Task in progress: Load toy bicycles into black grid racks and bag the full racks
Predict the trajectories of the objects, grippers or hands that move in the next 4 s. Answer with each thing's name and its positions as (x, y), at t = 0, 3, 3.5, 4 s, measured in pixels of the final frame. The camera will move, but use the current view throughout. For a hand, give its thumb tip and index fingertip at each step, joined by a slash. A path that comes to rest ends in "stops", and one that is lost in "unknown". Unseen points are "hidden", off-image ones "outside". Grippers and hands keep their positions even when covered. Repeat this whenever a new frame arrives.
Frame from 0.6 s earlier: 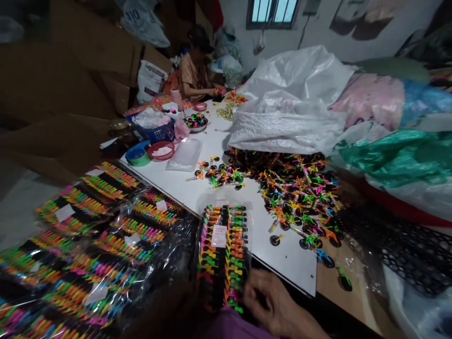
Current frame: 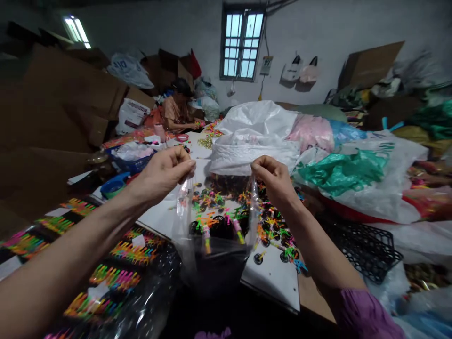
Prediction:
clear bag of racked toy bicycles: (215, 243) outside stops
left hand: (201, 158)/(190, 165) outside outside (177, 240)/(178, 235)

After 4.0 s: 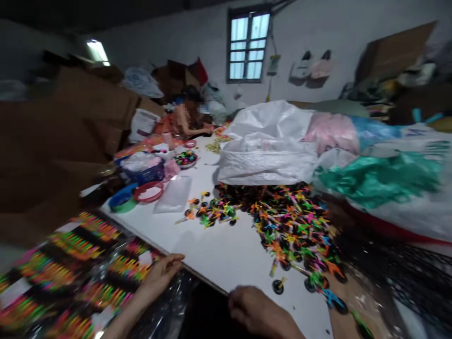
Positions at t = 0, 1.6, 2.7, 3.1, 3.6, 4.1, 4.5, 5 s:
black grid rack: hidden (413, 261) outside (290, 278) (259, 277) (259, 277) (262, 277) (251, 277)
green toy bicycle: hidden hidden hidden hidden (282, 237) (282, 234) (289, 256) (277, 257)
left hand: (186, 267)/(187, 260) (246, 228)/(244, 222) (323, 272)/(324, 256) (257, 258)/(247, 234) (233, 251)/(224, 237) (271, 237)/(272, 235) (240, 254)/(237, 248) (275, 260)/(264, 248)
right hand: (236, 310)/(232, 306) (388, 256)/(399, 242) outside (310, 272)/(303, 268) (274, 235)/(276, 230) (283, 239)/(280, 235) (284, 255)/(286, 253) (279, 271)/(276, 270)

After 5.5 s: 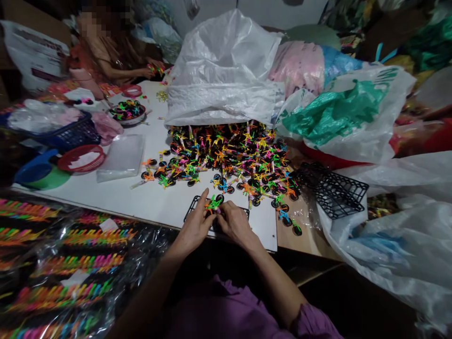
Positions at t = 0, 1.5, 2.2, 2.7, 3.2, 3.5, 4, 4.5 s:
black grid rack: (218, 217) (230, 225) (202, 217) (211, 206) (211, 207) (210, 206) (210, 207) (205, 210)
green toy bicycle: (214, 203) (194, 205) (167, 198) (167, 198) (167, 198) (169, 196) (170, 196) (175, 189)
blue toy bicycle: hidden (222, 187) (220, 183) (200, 197) (171, 218) (171, 220) (172, 218) (155, 195)
left hand: (216, 214)/(209, 190) (204, 232)/(202, 222) (185, 228)/(181, 218) (185, 228)/(182, 212) (174, 228)/(179, 212) (179, 200)/(172, 193) (175, 201)/(174, 195) (181, 198)/(183, 201)
right hand: (219, 214)/(218, 211) (201, 210)/(199, 209) (226, 187)/(225, 188) unknown

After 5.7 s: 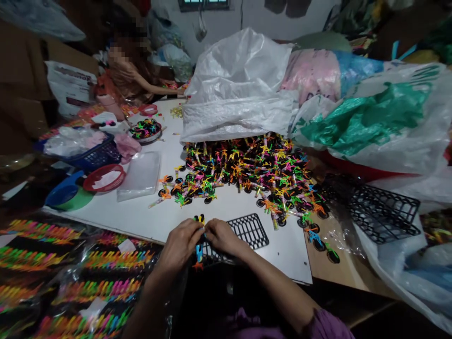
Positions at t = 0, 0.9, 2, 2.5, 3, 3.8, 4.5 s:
black grid rack: (233, 238) (217, 222) (220, 220) (220, 216) (220, 227) (222, 230) (224, 229)
green toy bicycle: (196, 220) hidden hidden hidden (185, 216) (185, 216) hidden
yellow toy bicycle: (202, 221) hidden hidden hidden (189, 215) stops
green toy bicycle: hidden (204, 199) (197, 240) (196, 235) (189, 242) stops
green toy bicycle: hidden hidden hidden hidden hidden (211, 200) (199, 217)
left hand: (203, 227)/(204, 228) (196, 210)/(187, 197) (195, 247)/(196, 235) (200, 246)/(200, 236) (194, 254)/(200, 247) (190, 235)/(190, 224) (196, 218)/(200, 213)
right hand: (209, 228)/(206, 227) (206, 215)/(211, 212) (204, 246)/(197, 242) (202, 244)/(198, 239) (200, 212)/(198, 212) (216, 206)/(220, 205) (207, 225)/(200, 223)

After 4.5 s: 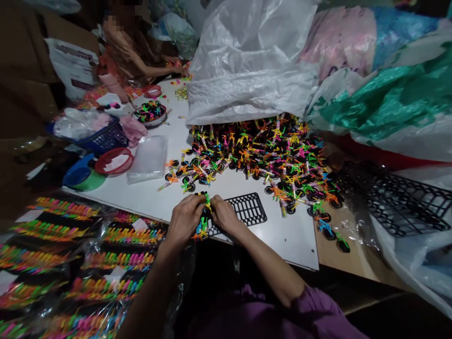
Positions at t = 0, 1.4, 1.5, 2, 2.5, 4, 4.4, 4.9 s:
black grid rack: (233, 214) (230, 217) (228, 219) (229, 224) (234, 212) (226, 217) (213, 209) (222, 201)
green toy bicycle: hidden hidden hidden (198, 200) (198, 204) (188, 208) hidden hidden
green toy bicycle: (204, 226) (204, 226) (204, 226) (204, 226) (210, 232) (195, 219) stops
green toy bicycle: (208, 202) (205, 199) (204, 199) (205, 204) (192, 193) stops
yellow and blue toy bicycle: hidden hidden hidden hidden hidden (198, 160) (214, 181) (218, 203)
left hand: (205, 202)/(208, 198) (202, 206)/(205, 199) (202, 206)/(206, 201) (195, 208)/(202, 204) (200, 214)/(206, 209) (197, 218)/(204, 211) (197, 201)/(201, 197) (204, 222)/(208, 216)
right hand: (215, 209)/(209, 207) (207, 205)/(209, 205) (208, 207)/(208, 206) (212, 215)/(210, 210) (214, 219)/(216, 219) (204, 166)/(204, 168) (218, 191)/(221, 187) (211, 215)/(211, 212)

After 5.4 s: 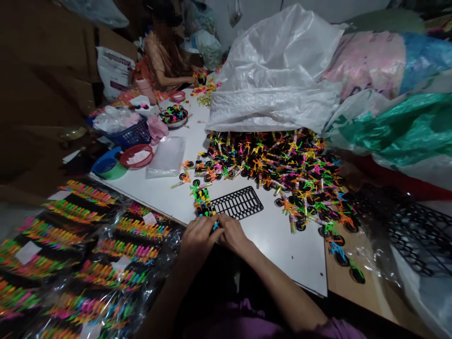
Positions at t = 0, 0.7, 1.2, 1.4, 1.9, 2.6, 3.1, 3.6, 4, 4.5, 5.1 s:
black grid rack: (232, 206) (227, 214) (228, 215) (229, 218) (228, 219) (229, 220) (235, 221) (236, 217) (236, 219) (238, 219) (240, 218)
orange toy bicycle: hidden hidden hidden hidden (208, 175) (230, 190) (224, 198) (220, 200) (217, 204) (221, 206) (222, 205)
left hand: (218, 227)/(218, 218) (211, 238)/(215, 231) (208, 237)/(212, 232) (210, 246)/(210, 232) (197, 243)/(211, 234) (205, 239)/(214, 233) (208, 210)/(208, 204) (212, 208)/(216, 206) (219, 211)/(218, 203) (214, 209)/(219, 205) (215, 208)/(220, 203)
right hand: (219, 227)/(214, 222) (202, 171)/(201, 170) (209, 179)/(208, 178) (200, 174)/(200, 174) (209, 181)/(209, 181) (230, 194)/(234, 192) (225, 206)/(230, 205) (218, 211)/(216, 208) (220, 212)/(216, 210) stops

